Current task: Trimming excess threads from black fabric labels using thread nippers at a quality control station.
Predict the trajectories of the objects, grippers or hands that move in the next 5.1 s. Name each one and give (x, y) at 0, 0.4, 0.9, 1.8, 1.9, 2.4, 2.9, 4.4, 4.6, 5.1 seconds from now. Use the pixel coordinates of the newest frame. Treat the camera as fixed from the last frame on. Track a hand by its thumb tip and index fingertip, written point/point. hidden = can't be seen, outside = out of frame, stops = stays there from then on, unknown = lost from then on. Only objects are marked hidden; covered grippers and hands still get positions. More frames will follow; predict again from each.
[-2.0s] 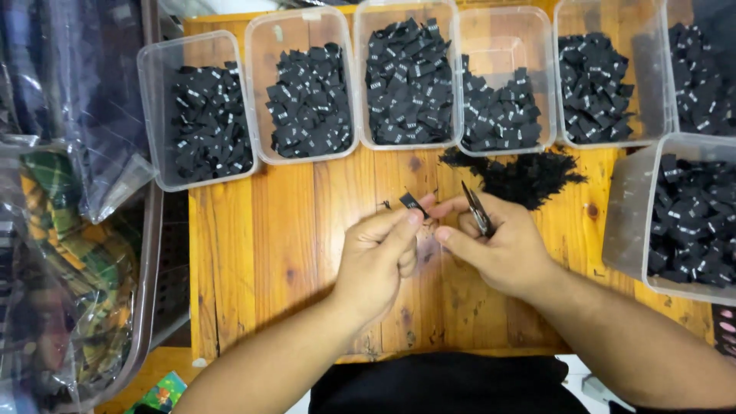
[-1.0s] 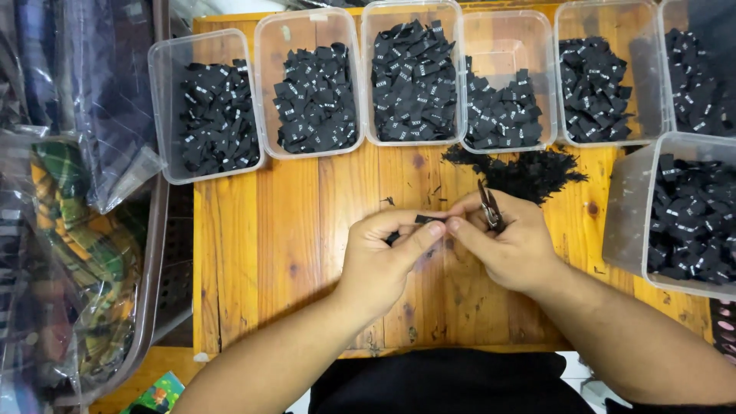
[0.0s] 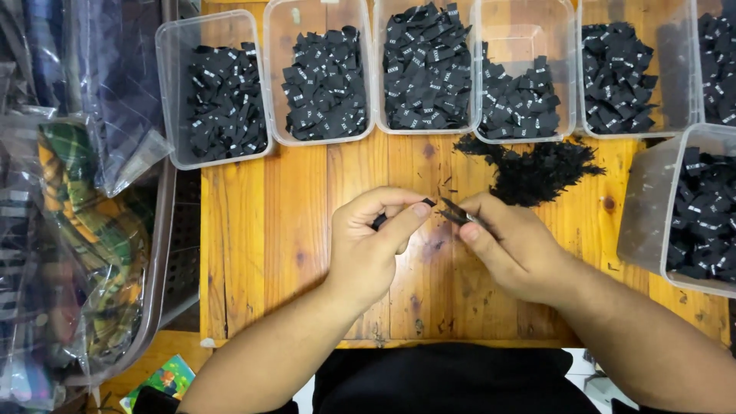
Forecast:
black metal thread nippers: (459, 215) (452, 216) (452, 219) (453, 218) (453, 218) (452, 221) (451, 221) (488, 209) (482, 212) (488, 207)
black fabric label: (428, 202) (431, 207) (431, 211) (433, 211) (433, 211) (433, 214) (434, 213) (445, 215) (445, 212) (451, 219)
small bunch of black fabric labels: (378, 221) (386, 226) (388, 230) (388, 230) (388, 229) (388, 231) (385, 230) (392, 229) stops
left hand: (427, 203)/(426, 192) (430, 209)/(428, 196) (434, 213)/(433, 201) (437, 215)/(436, 203) (439, 217)/(438, 206) (441, 218)/(438, 207) (439, 219)/(436, 208) (436, 208)/(440, 198) (435, 204)/(440, 194) (445, 218)/(444, 210)
right hand: (464, 225)/(450, 224) (459, 224)/(441, 228) (460, 227)/(450, 238) (460, 226)/(453, 238) (460, 226)/(452, 238) (458, 226)/(453, 241) (457, 224)/(455, 242) (460, 221)/(452, 199) (449, 227)/(448, 211) (458, 228)/(455, 214)

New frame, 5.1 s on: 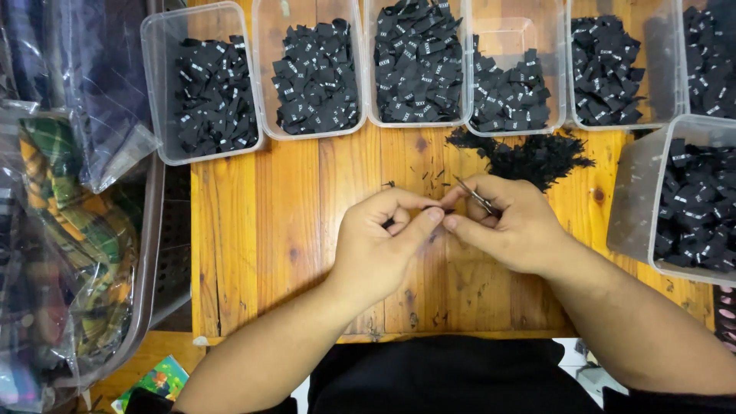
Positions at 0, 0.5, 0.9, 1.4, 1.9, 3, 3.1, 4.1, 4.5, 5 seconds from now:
black metal thread nippers: (481, 200) (494, 195) (490, 198) (452, 209) (445, 215) (443, 216) (443, 216) (448, 218) (447, 218) (451, 213)
black fabric label: (445, 212) (444, 205) (447, 210) (430, 205) stops
left hand: (439, 211)/(438, 203) (439, 207)/(437, 195) (441, 212)/(441, 206) (423, 206)/(424, 200) (428, 212)/(426, 205) (424, 211)/(423, 206) (424, 211)/(423, 206) (431, 220)/(430, 215) (430, 217)/(429, 213) (424, 210)/(424, 206)
right hand: (452, 221)/(449, 207) (457, 210)/(454, 202) (456, 211)/(453, 200) (465, 210)/(454, 236) (456, 219)/(456, 243) (452, 220)/(453, 242) (451, 218)/(453, 242) (456, 216)/(460, 239) (457, 218)/(459, 239) (464, 214)/(463, 239)

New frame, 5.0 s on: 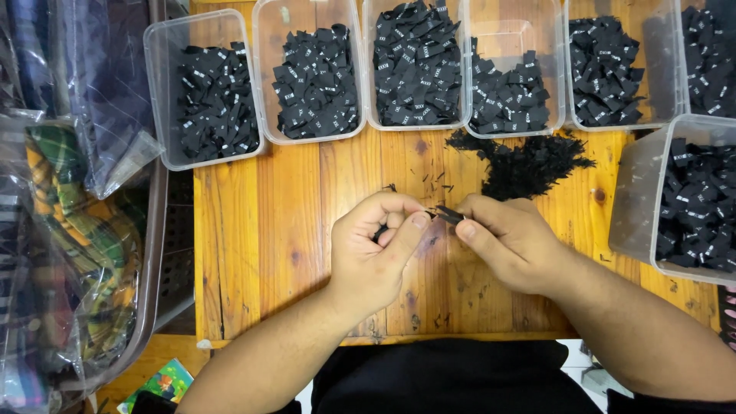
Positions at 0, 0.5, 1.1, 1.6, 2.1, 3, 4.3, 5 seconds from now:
black metal thread nippers: (451, 215) (446, 219) (450, 216) (446, 219) (447, 219) (446, 220) (482, 219) (501, 199)
black fabric label: (430, 214) (430, 216) (431, 216) (430, 217) (431, 217) (431, 218) (450, 224) (449, 213)
left hand: (423, 213)/(424, 209) (426, 216)/(426, 209) (425, 213)/(426, 207) (425, 214)/(425, 208) (426, 216)/(427, 209) (429, 220)/(428, 216) (447, 230)/(448, 220) (397, 203)/(437, 191)
right hand: (464, 217)/(464, 242) (458, 221)/(457, 243) (462, 220)/(460, 242) (458, 223)/(459, 244) (460, 222)/(458, 242) (460, 224)/(455, 244) (452, 228)/(458, 224) (465, 206)/(462, 204)

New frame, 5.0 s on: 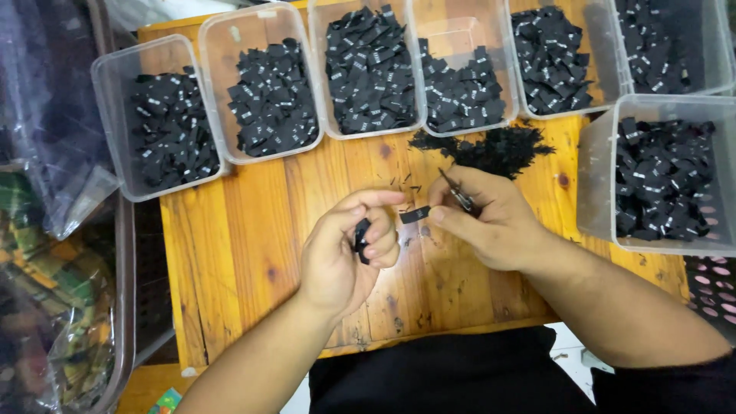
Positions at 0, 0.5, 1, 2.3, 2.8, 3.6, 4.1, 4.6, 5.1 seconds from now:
black metal thread nippers: (461, 195) (511, 191) outside (454, 239) (467, 242) (490, 209) (478, 213) (485, 214) (435, 221)
black fabric label: (414, 215) (448, 197) hidden hidden hidden hidden hidden hidden hidden
black fabric label: hidden hidden hidden (416, 259) (431, 224) (421, 221) (430, 235) (428, 229) (413, 225)
small bunch of black fabric labels: (361, 239) (370, 234) (380, 241) (402, 255) (398, 260) (377, 240) (391, 265) (385, 241) (373, 243)
left hand: (361, 210)/(400, 195) (347, 210)/(398, 185) (351, 215)/(404, 198) (388, 243)/(428, 192) (404, 217)/(429, 230) (417, 230)/(416, 216) (404, 227)/(425, 223) (422, 232)/(421, 220) (413, 226)/(414, 214)
right hand: (428, 206)/(426, 204) (470, 197)/(468, 191) (711, 55)/(716, 63) (429, 250)/(427, 231) (445, 228)/(438, 215) (455, 212)/(446, 202) (440, 226)/(440, 219) (453, 221)/(442, 216) (448, 224)/(432, 238)

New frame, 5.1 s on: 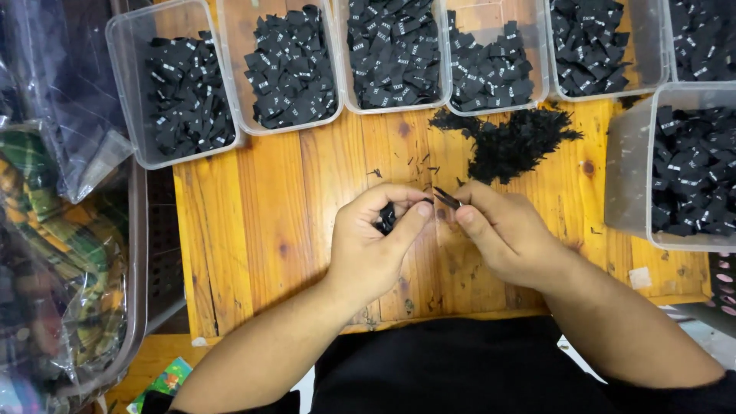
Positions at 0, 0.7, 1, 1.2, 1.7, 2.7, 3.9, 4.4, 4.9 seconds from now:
black metal thread nippers: (450, 200) (441, 206) (440, 206) (443, 208) (442, 209) (470, 210) (482, 216) (495, 200) (491, 203)
black fabric label: (428, 201) (425, 201) (424, 202) (427, 205) (426, 206) (439, 214) (438, 216) (441, 212) (447, 214)
left hand: (427, 203)/(430, 190) (425, 201)/(425, 192) (426, 202)/(424, 193) (429, 203)/(426, 194) (430, 205)/(428, 198) (440, 213)/(441, 202) (452, 228)/(443, 205) (433, 204)/(431, 189) (441, 221)/(435, 207)
right hand: (464, 203)/(445, 218) (455, 211)/(446, 224) (453, 210)/(444, 222) (454, 214)/(445, 224) (451, 214)/(446, 223) (437, 225)/(438, 209) (451, 220)/(451, 215) (462, 212)/(457, 200) (454, 218)/(453, 211)

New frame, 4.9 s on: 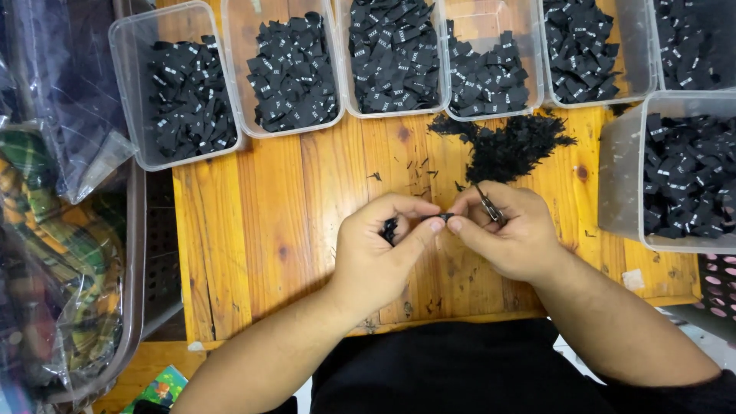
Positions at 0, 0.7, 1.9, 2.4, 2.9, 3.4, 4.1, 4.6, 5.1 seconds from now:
black metal thread nippers: (489, 206) (453, 198) (437, 209) (438, 209) stops
black fabric label: (446, 216) (430, 202) (424, 206) (425, 205) (429, 206) stops
left hand: (440, 223)/(435, 209) (427, 206)/(429, 194) (425, 208)/(425, 201) (427, 209)/(425, 202) (430, 206)/(428, 202) (427, 206)/(428, 204) stops
right hand: (452, 220)/(451, 213) (468, 203)/(442, 215) (448, 211)/(439, 227) (449, 214)/(440, 230) (455, 210)/(444, 231) (451, 219)/(446, 231) (456, 211)/(448, 231) stops

